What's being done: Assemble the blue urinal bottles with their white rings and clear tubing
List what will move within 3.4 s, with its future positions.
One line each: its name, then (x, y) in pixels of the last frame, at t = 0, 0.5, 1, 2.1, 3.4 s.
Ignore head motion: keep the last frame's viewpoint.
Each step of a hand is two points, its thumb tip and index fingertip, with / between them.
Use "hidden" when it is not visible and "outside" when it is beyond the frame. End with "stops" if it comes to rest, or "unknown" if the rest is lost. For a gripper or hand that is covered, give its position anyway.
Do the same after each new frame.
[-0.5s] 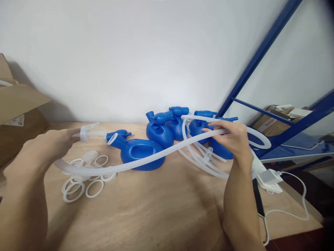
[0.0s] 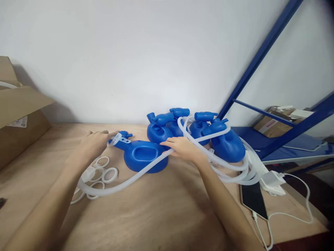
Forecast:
blue urinal bottle: (145, 155) (147, 156) (153, 156) stops
left hand: (100, 138)/(117, 133) (124, 148)/(128, 132) (136, 145)/(132, 134) (140, 148)/(144, 138) (140, 144)/(138, 143)
right hand: (166, 150)/(160, 144) (160, 155)/(152, 141) (157, 148)/(151, 140) (157, 148)/(152, 138) (158, 150)/(153, 138)

